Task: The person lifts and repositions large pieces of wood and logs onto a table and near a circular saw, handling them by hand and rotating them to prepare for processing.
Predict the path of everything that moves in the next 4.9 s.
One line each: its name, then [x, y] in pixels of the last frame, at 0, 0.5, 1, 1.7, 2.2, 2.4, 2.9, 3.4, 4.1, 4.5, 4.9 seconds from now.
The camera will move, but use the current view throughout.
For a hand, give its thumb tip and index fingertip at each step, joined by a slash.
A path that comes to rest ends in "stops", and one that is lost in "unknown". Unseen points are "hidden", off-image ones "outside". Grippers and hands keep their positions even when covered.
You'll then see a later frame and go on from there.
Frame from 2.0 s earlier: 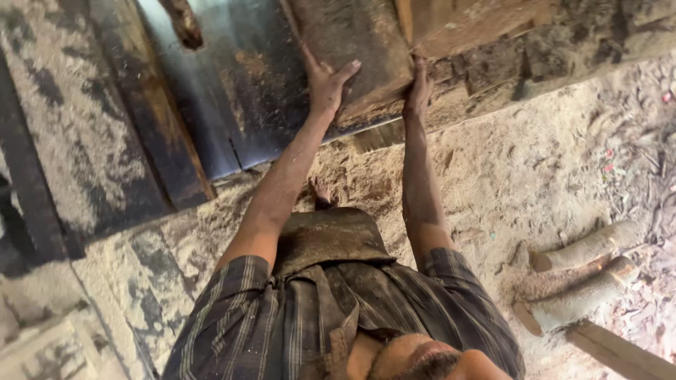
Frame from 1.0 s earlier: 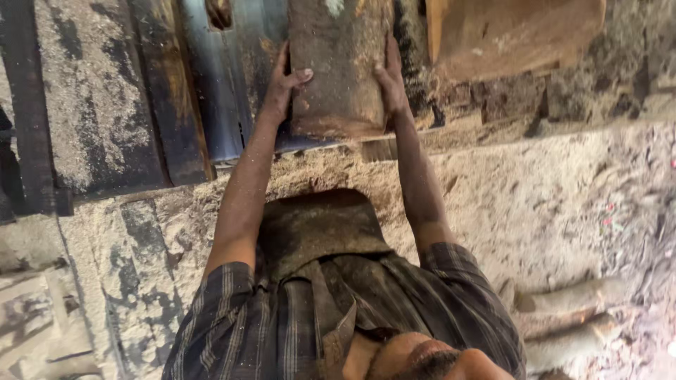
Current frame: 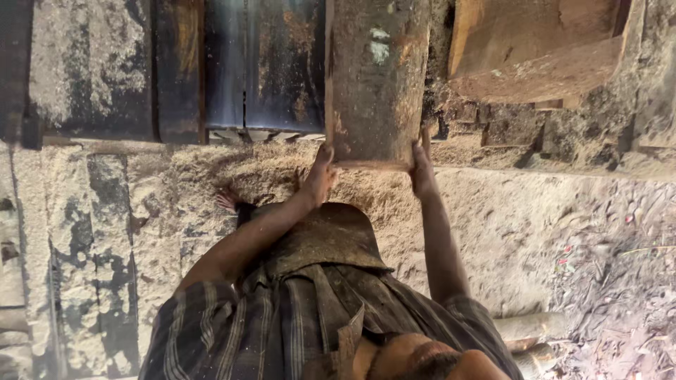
bark-covered log slab: [376, 74] [376, 105] [320, 172] [316, 172] [315, 153] [303, 144] [279, 63] [258, 27] [292, 91] [338, 37] outside
left hand: [328, 147]/[326, 130] [319, 110]/[334, 109] [278, 281]/[289, 273] [277, 280]/[287, 265] [282, 275]/[281, 248] [290, 277]/[266, 230] [271, 206]/[249, 161] [243, 140]/[230, 102] [274, 207]/[260, 190] [302, 165]/[281, 148] [269, 87]/[260, 55]
right hand: [420, 142]/[426, 126] [411, 135]/[410, 121] [364, 277]/[371, 248] [368, 276]/[372, 241] [378, 267]/[382, 235] [369, 275]/[383, 220] [358, 215]/[373, 159] [356, 157]/[374, 112] [345, 200]/[364, 168] [371, 169]/[402, 141] [355, 83]/[387, 49]

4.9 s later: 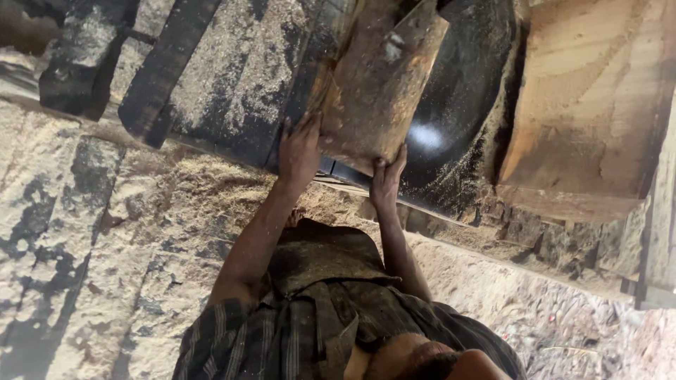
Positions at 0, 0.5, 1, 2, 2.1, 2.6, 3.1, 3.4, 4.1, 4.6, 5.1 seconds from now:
bark-covered log slab: [386, 69] [387, 35] [375, 7] outside outside [409, 73] [414, 146] [396, 172] [316, 164] [317, 144] [316, 99]
dark board with an orange streak: [315, 74] [315, 74] [315, 74] [272, 59] [269, 67] [244, 114] [274, 141] stops
left hand: [313, 138]/[316, 114] [330, 83]/[330, 57] [319, 75]/[310, 48] [254, 138]/[247, 142] [255, 158]/[241, 157] [238, 183]/[191, 174] [353, 193]/[365, 216] [325, 221]/[342, 233] [244, 241]/[257, 244] [254, 234]/[264, 238] [274, 218]/[265, 177]
right hand: [381, 158]/[406, 143] [394, 98]/[415, 88] [392, 39]/[411, 29] [399, 99]/[420, 87] [419, 100]/[436, 90] [409, 93]/[444, 68] [377, 211]/[424, 178] [382, 244]/[413, 220] [308, 234]/[342, 201] [316, 226]/[344, 191] [312, 212]/[335, 165]

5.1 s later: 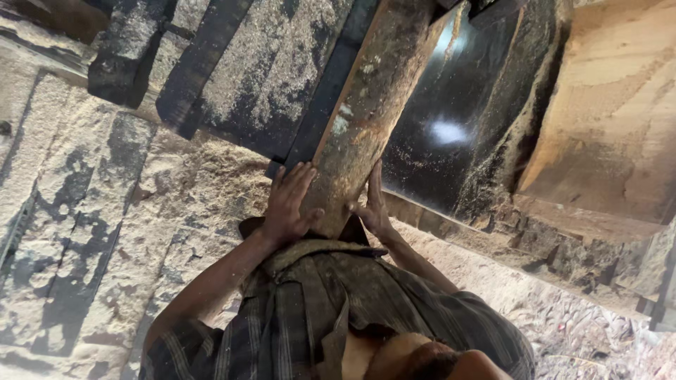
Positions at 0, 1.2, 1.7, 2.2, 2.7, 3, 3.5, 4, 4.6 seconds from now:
bark-covered log slab: [375, 95] [380, 104] [385, 95] [385, 70] [379, 31] [385, 11] [385, 11] [385, 11] [431, 163]
dark board with an orange streak: [327, 84] [327, 84] [327, 84] [327, 84] [327, 84] [327, 84] [335, 78] [332, 81] [370, 171]
left hand: [320, 210]/[313, 168] [317, 183]/[309, 154] [328, 165]/[318, 136] [335, 112]/[328, 90] [354, 27]/[346, 20] [340, 8]/outside [304, 132]/[281, 115] [300, 134]/[302, 139] [376, 192]/[381, 159]
right hand: [354, 207]/[379, 162] [345, 202]/[361, 185] [353, 185]/[369, 169] [363, 141]/[379, 125] [374, 71]/[391, 58] [349, 120]/[370, 99] [328, 107]/[342, 95] [325, 103]/[338, 76] [419, 244]/[409, 243]

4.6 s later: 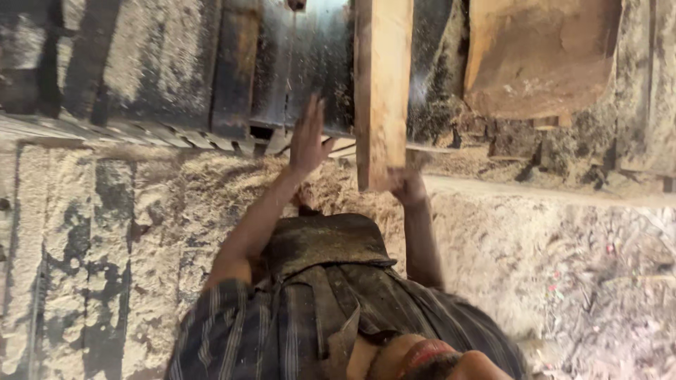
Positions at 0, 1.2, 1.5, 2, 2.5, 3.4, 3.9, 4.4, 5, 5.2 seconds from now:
bark-covered log slab: [384, 84] [341, 145] [315, 156] [275, 179] [291, 133] [277, 83] [263, 26] [264, 2] hidden hidden
dark board with an orange streak: [237, 61] [237, 61] [237, 61] [237, 61] [237, 61] [237, 61] [237, 61] [196, 56] [214, 91] [228, 161]
left hand: [337, 136]/[320, 99] [337, 208]/[311, 174] [305, 234]/[295, 213] [254, 244]/[256, 212] [268, 194]/[248, 174] [254, 146]/[245, 123] [239, 47]/[231, 29] [220, 141]/[187, 137] [239, 164]/[231, 158] [251, 243]/[235, 232]
right hand: [406, 171]/[398, 174] [347, 214]/[354, 194] [327, 215]/[345, 192] [291, 204]/[317, 170] [295, 175]/[305, 151] [298, 152]/[305, 128] [289, 63]/[295, 40] [269, 168]/[265, 144] [269, 154]/[273, 137] [260, 150]/[263, 141]

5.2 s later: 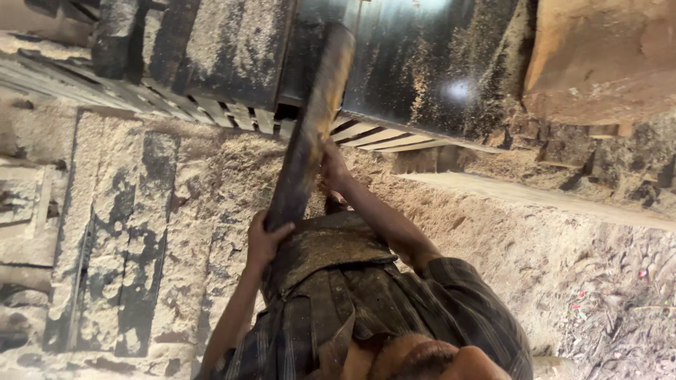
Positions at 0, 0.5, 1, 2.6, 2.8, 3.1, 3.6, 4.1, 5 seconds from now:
dark board with an orange streak: [312, 127] [264, 92] [205, 55] stops
large wide half-log slab: [602, 58] [602, 58] [602, 58] [555, 68] [536, 79] [533, 67] [549, 48] [557, 49] [544, 44]
left hand: [292, 226]/[278, 213] [232, 186]/[230, 189] [338, 176]/[325, 162] unknown
right hand: [316, 141]/[317, 135] [266, 165]/[265, 131] [456, 172]/[468, 159] [585, 157]/[594, 130] [581, 148]/[588, 125] [613, 136]/[609, 112] [610, 122]/[605, 105] [619, 113]/[616, 99] [596, 103]/[605, 73]

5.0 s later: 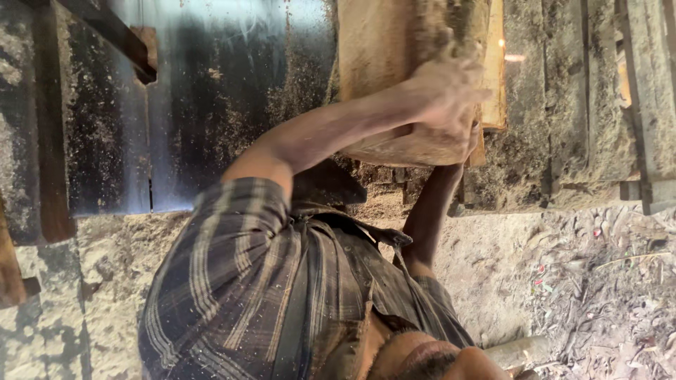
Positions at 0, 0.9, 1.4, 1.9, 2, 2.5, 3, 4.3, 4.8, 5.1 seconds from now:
large wide half-log slab: [407, 69] [317, 78] [312, 82] [316, 80] [320, 76] [358, 50] [371, 51] [382, 132] [388, 106] [363, 153]
left hand: [463, 152]/[489, 95] [295, 143]/[255, 85] unknown
right hand: [468, 124]/[476, 86] [348, 109]/[367, 66] [346, 93]/[369, 62] [367, 61]/[374, 49] [382, 61]/[381, 53] [427, 98]/[409, 84] [436, 84]/[415, 77] [441, 200]/[416, 188] [439, 183]/[413, 159] [418, 242]/[385, 222]

